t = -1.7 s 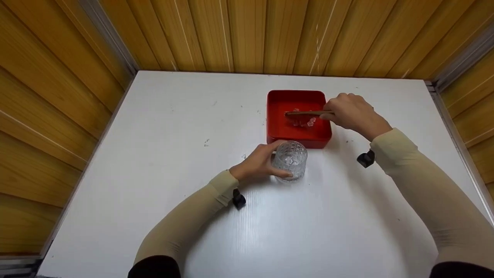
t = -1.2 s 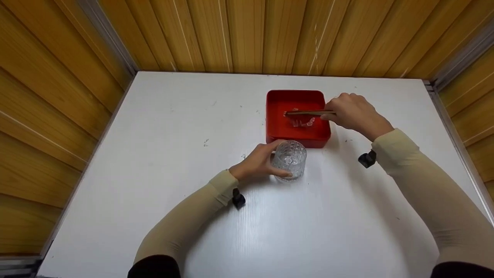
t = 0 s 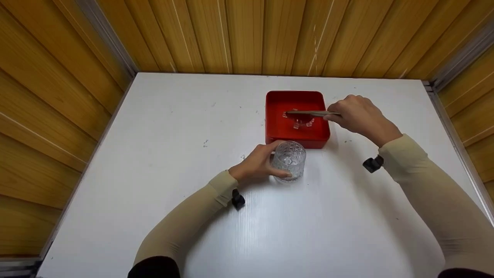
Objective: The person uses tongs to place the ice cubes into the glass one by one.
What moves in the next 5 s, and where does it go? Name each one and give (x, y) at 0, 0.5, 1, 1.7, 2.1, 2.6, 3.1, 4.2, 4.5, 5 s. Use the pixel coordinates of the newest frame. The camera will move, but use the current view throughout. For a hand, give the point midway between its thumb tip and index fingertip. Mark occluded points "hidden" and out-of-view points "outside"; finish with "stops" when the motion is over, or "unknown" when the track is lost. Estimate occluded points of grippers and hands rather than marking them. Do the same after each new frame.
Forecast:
metal tongs: (309, 114) (310, 115) (312, 115) (310, 125) (307, 137) (303, 144) (303, 146) (310, 129) (310, 126) (311, 117)
right hand: (332, 124) (333, 126) (334, 125) (335, 136) (331, 145) (332, 155) (328, 153) (334, 138) (334, 135) (335, 128)

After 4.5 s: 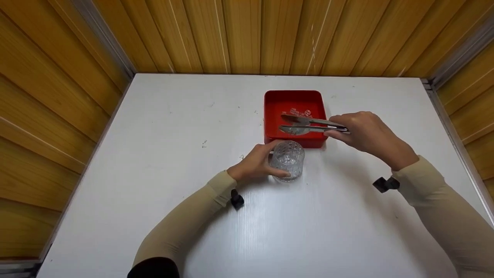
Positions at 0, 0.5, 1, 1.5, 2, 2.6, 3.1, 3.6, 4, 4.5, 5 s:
metal tongs: (308, 125) (309, 116) (310, 114) (308, 114) (308, 117) (308, 117) (308, 117) (308, 116) (308, 116) (310, 113) (312, 112)
right hand: (332, 134) (333, 127) (332, 124) (330, 124) (328, 126) (327, 125) (327, 126) (328, 126) (328, 126) (333, 123) (334, 122)

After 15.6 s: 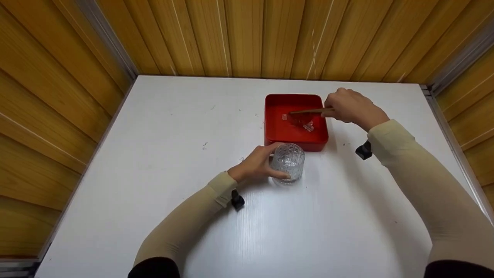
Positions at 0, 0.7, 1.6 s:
right hand: (329, 119) (333, 124) (335, 132)

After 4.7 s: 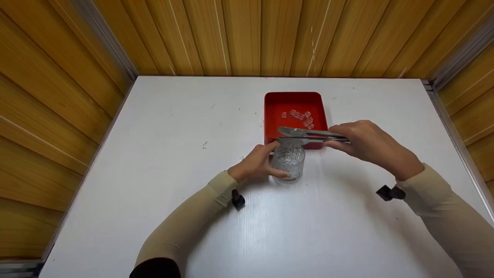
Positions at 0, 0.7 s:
metal tongs: (306, 136) (302, 110)
right hand: (331, 146) (323, 120)

